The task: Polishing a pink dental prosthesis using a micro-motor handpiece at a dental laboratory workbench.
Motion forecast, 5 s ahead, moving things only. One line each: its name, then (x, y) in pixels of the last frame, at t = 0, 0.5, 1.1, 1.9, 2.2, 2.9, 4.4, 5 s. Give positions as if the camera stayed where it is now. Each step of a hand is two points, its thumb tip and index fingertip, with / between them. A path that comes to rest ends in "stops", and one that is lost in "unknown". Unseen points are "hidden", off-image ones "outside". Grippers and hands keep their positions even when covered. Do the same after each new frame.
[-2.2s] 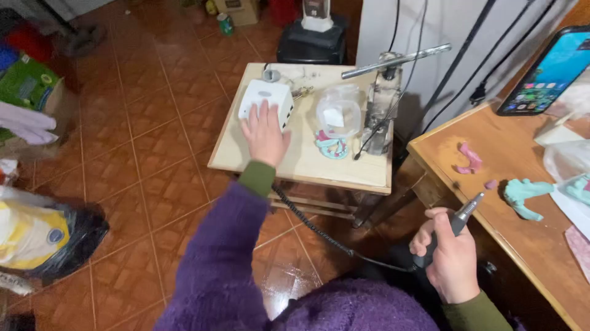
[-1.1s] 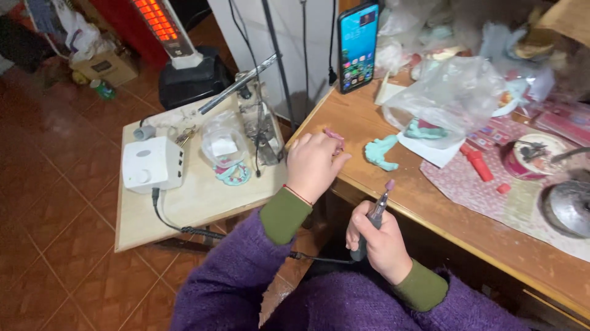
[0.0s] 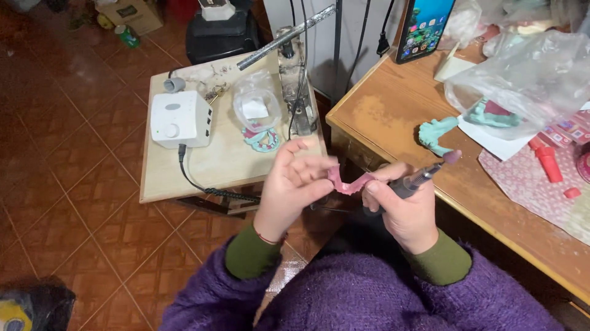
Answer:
pink dental prosthesis: (348, 187) (335, 179) (335, 179) (361, 206) stops
grey micro-motor handpiece: (407, 185) (383, 190) (386, 175) (371, 205) stops
left hand: (327, 186)/(312, 145) (325, 178)/(311, 153) (320, 175)/(309, 164) (351, 196)/(344, 177) (352, 196)/(344, 177) (352, 196)/(344, 178) (355, 197)/(347, 183) (355, 198)/(346, 186)
right hand: (372, 184)/(370, 183) (352, 192)/(351, 192) (375, 181)/(370, 172) (354, 210)/(366, 219) (359, 205)/(367, 219) (353, 206)/(364, 218) (356, 210)/(366, 223) (358, 206)/(363, 222)

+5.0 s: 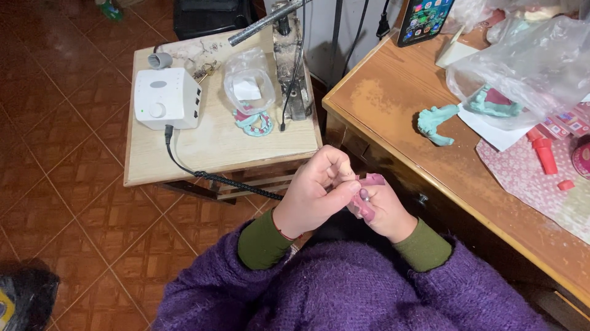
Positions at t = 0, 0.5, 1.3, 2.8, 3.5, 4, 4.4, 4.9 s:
pink dental prosthesis: (360, 198) (361, 198) (353, 184) (353, 183) (355, 189) (353, 195) (347, 191) (348, 173)
grey micro-motor handpiece: (365, 196) (364, 196) (374, 196) (373, 194) (371, 197) (365, 196) (363, 197) (388, 183)
left hand: (354, 186)/(346, 174) (354, 186)/(346, 174) (345, 176)/(333, 175) (344, 174)/(334, 175) (347, 177)/(337, 171) (347, 181)/(342, 174) (343, 179)/(336, 172) (341, 172)/(336, 162)
right hand: (356, 195)/(359, 211) (352, 198)/(363, 210) (356, 200)/(370, 200) (354, 196)/(372, 200) (351, 198)/(367, 201) (345, 209)/(359, 199) (346, 222)/(358, 202) (359, 184)/(348, 179)

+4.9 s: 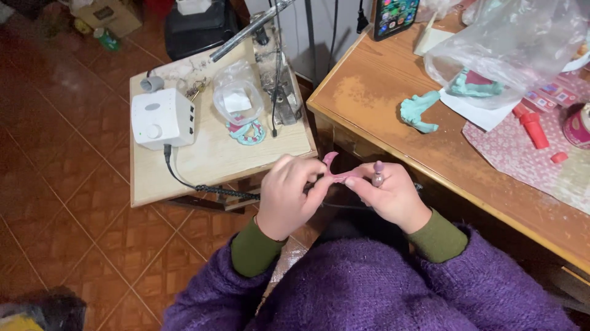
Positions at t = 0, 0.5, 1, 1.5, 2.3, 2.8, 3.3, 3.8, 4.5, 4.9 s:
pink dental prosthesis: (336, 175) (342, 186) (340, 196) (342, 197) (352, 191) (353, 191) (352, 191) (348, 189) (340, 197) (342, 200)
grey micro-motor handpiece: (378, 179) (376, 188) (367, 192) (365, 192) (372, 192) (373, 190) (374, 187) (372, 189) (367, 192) (362, 194)
left hand: (326, 174)/(320, 165) (325, 199)/(330, 200) (322, 205)/(324, 207) (323, 205)/(325, 209) (335, 201)/(334, 206) (334, 199)/(333, 204) (333, 199)/(334, 205) (327, 196)/(327, 201) (317, 205)/(321, 208) (319, 207)/(321, 211)
right hand: (349, 184)/(339, 180) (350, 190)/(351, 193) (344, 202)/(369, 196) (345, 202)/(363, 197) (347, 197)/(363, 194) (347, 194)/(362, 194) (349, 192)/(368, 195) (347, 190)/(362, 190) (340, 203)/(368, 193) (338, 204)/(361, 197)

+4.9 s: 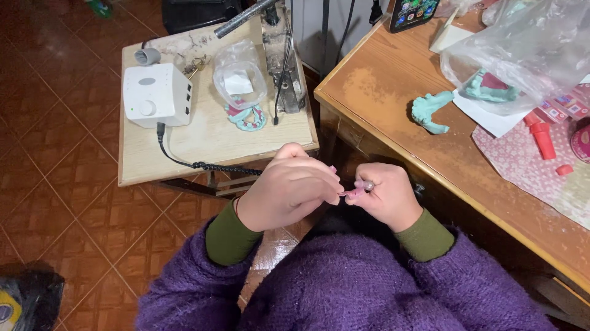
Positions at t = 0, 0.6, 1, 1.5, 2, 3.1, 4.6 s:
pink dental prosthesis: (352, 191) (350, 176) (337, 188) (344, 184) (354, 192) (356, 192) (351, 191)
grey micro-motor handpiece: (368, 187) (384, 177) (378, 179) (373, 184) (366, 195) (368, 194) (368, 191)
left hand: (327, 197)/(330, 201) (345, 195)/(348, 193) (345, 208)/(350, 164) (350, 207)/(351, 160) (356, 217)/(362, 171) (357, 216)/(365, 169) (349, 187)/(353, 176)
right hand: (343, 196)/(366, 190) (357, 173)/(358, 187) (351, 179)/(361, 194) (356, 189)/(364, 190) (356, 188)/(346, 193) (359, 204)/(349, 195) (355, 194)/(344, 195)

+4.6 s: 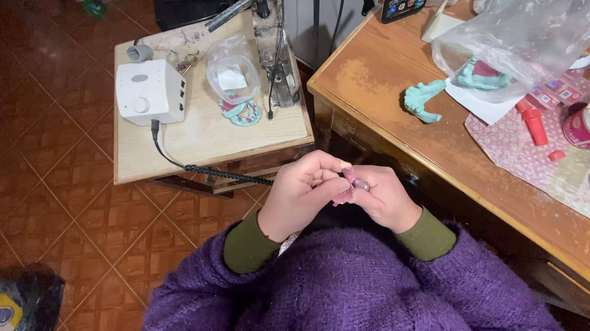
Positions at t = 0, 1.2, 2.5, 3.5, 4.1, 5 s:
left hand: (342, 183)/(346, 171) (340, 181)/(343, 173) (333, 175)/(336, 167) (335, 171)/(336, 166) (335, 169)/(335, 164) (337, 165)/(333, 160)
right hand: (349, 189)/(339, 191) (338, 192)/(334, 191) (334, 195)/(350, 194) (337, 191)/(364, 193) (337, 192)/(364, 193) (337, 198)/(346, 189)

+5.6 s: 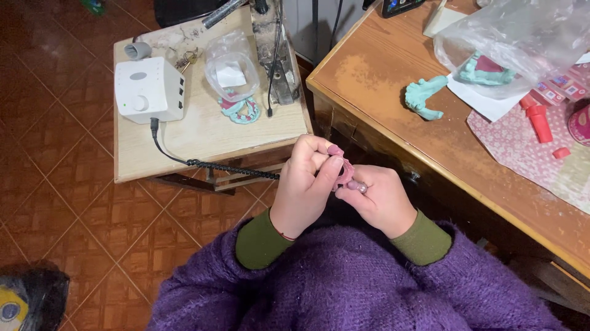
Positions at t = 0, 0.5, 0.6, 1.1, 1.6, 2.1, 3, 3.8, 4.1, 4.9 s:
left hand: (336, 158)/(331, 152) (342, 167)/(342, 151) (343, 166)/(341, 152) (345, 167)/(342, 153) (344, 167)/(341, 156) (345, 166)/(341, 155) (347, 167)/(342, 154) (349, 170)/(346, 158) (345, 167)/(340, 154) (342, 162)/(338, 152)
right hand: (336, 192)/(345, 186) (345, 189)/(365, 188) (343, 194)/(359, 188) (345, 190)/(342, 188) (343, 194)/(345, 186) (337, 190)/(340, 184) stops

